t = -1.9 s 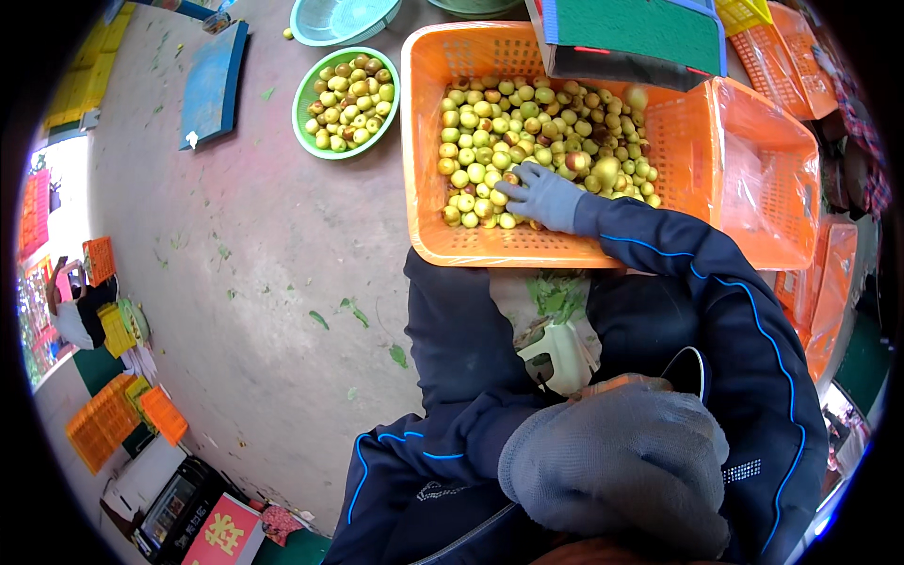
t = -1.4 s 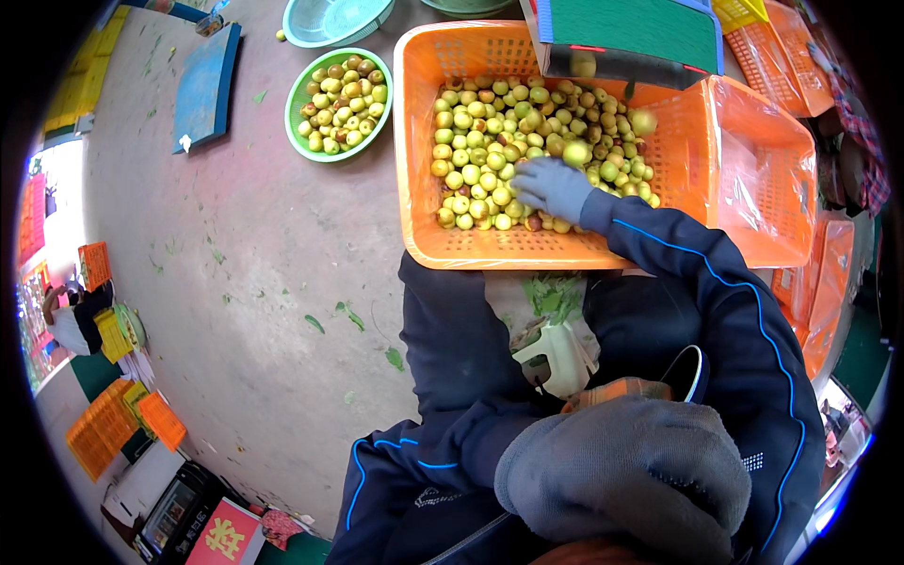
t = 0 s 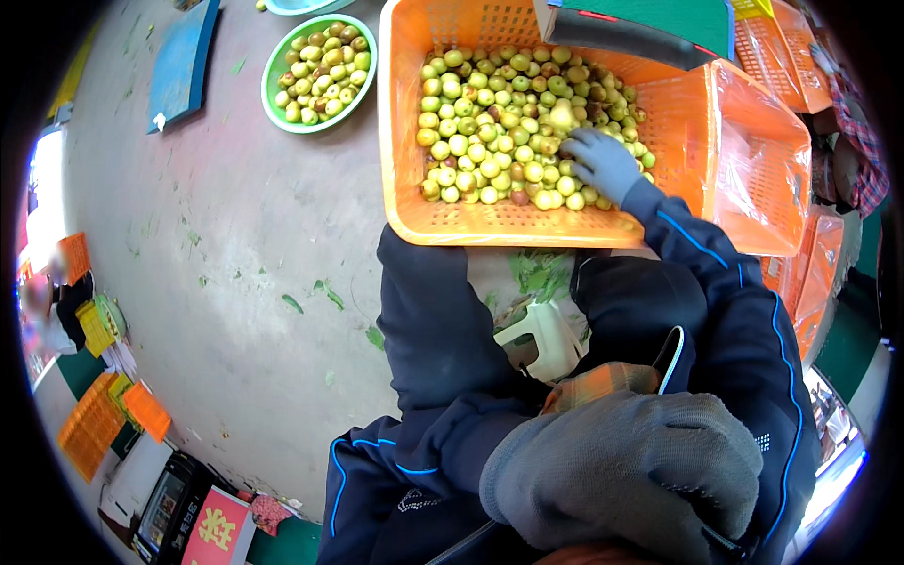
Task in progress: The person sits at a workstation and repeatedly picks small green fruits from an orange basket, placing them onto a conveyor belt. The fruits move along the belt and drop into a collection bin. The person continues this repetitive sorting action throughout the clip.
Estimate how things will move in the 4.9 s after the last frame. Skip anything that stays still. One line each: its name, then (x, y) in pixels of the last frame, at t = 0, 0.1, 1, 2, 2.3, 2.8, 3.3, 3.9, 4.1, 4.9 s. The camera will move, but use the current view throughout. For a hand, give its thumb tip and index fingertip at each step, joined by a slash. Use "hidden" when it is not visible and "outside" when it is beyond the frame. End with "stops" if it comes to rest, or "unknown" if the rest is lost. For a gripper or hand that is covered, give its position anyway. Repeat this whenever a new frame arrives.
small yellow-green fruit with a reddish patch: hidden hidden hidden hidden hidden hidden hidden (626, 130) (653, 134) hidden
left hand: (654, 557)/(702, 552) outside/(701, 549) (721, 487)/(739, 477) (706, 541)/(738, 514) (707, 538)/(740, 507) (686, 540)/(733, 498) (713, 529)/(747, 497) (711, 505)/(727, 494) (714, 443)/(721, 431) (722, 446)/(718, 442)
right hand: (574, 165)/(564, 148) (582, 192)/(566, 169) (585, 151)/(571, 145) (562, 179)/(545, 148) (510, 182)/(487, 154) (548, 154)/(514, 141) (567, 109)/(554, 92) (613, 138)/(622, 117) (647, 138)/(649, 125) (718, 98)/(706, 89)

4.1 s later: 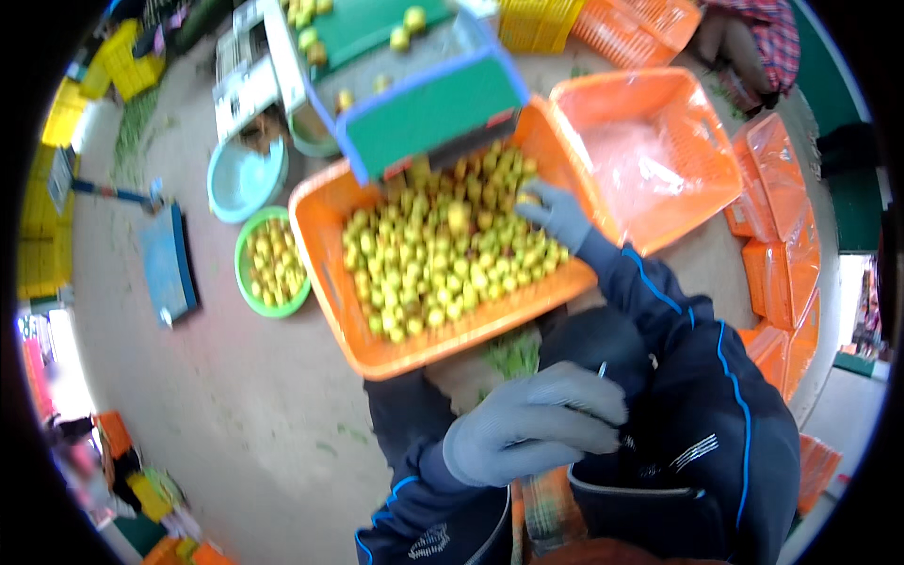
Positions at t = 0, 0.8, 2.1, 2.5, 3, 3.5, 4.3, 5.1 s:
left hand: (584, 461)/(606, 446) (561, 466)/(582, 460) (414, 551)/(578, 521) (384, 541)/(534, 522) (381, 553)/(514, 527) outside/(552, 537) outside/(558, 546) (515, 305)/(521, 290)
right hand: (521, 209)/(524, 193) (568, 128)/(557, 127) (494, 234)/(483, 199) (461, 222)/(454, 190) (409, 251)/(403, 240) (443, 276)/(436, 263) (546, 239)/(545, 231) (554, 257)/(559, 253)

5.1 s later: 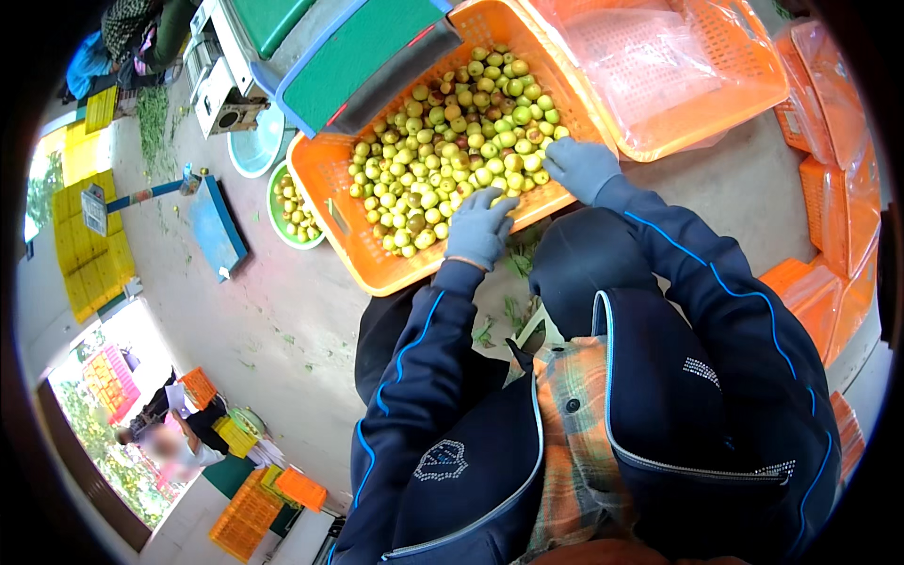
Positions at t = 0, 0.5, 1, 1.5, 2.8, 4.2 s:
left hand: (505, 220)/(509, 203) (509, 198)/(515, 176) (423, 163)/(425, 147) (435, 160)/(431, 136) (430, 160)/(442, 143) (509, 171)/(480, 141)
right hand: (544, 164)/(552, 158) (544, 175)/(551, 168) (545, 173)/(554, 167) (548, 171)/(557, 165) (549, 173)/(555, 167) (527, 172)/(517, 137)

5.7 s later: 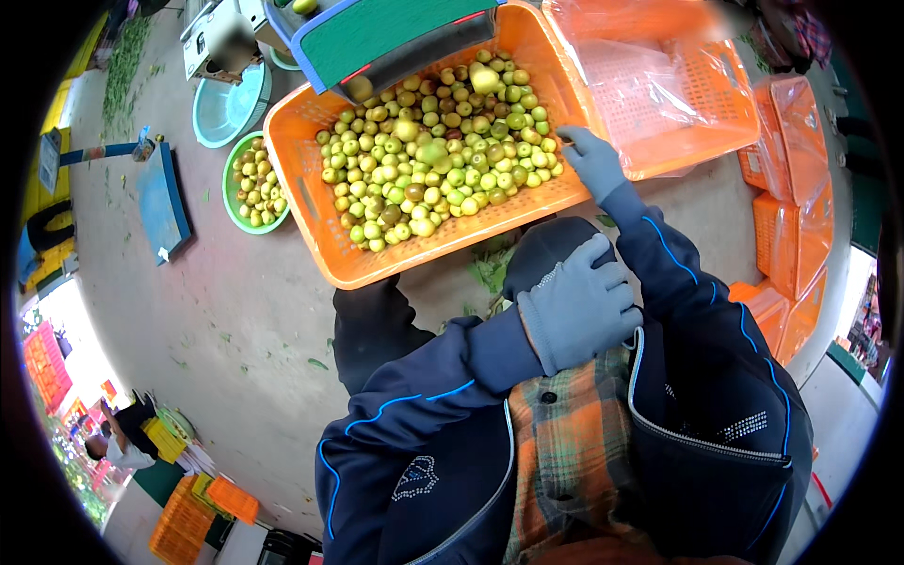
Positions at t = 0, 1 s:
left hand: (614, 320)/(622, 315) (478, 239)/(481, 213)
right hand: (563, 150)/(558, 132) (490, 176)/(493, 148)

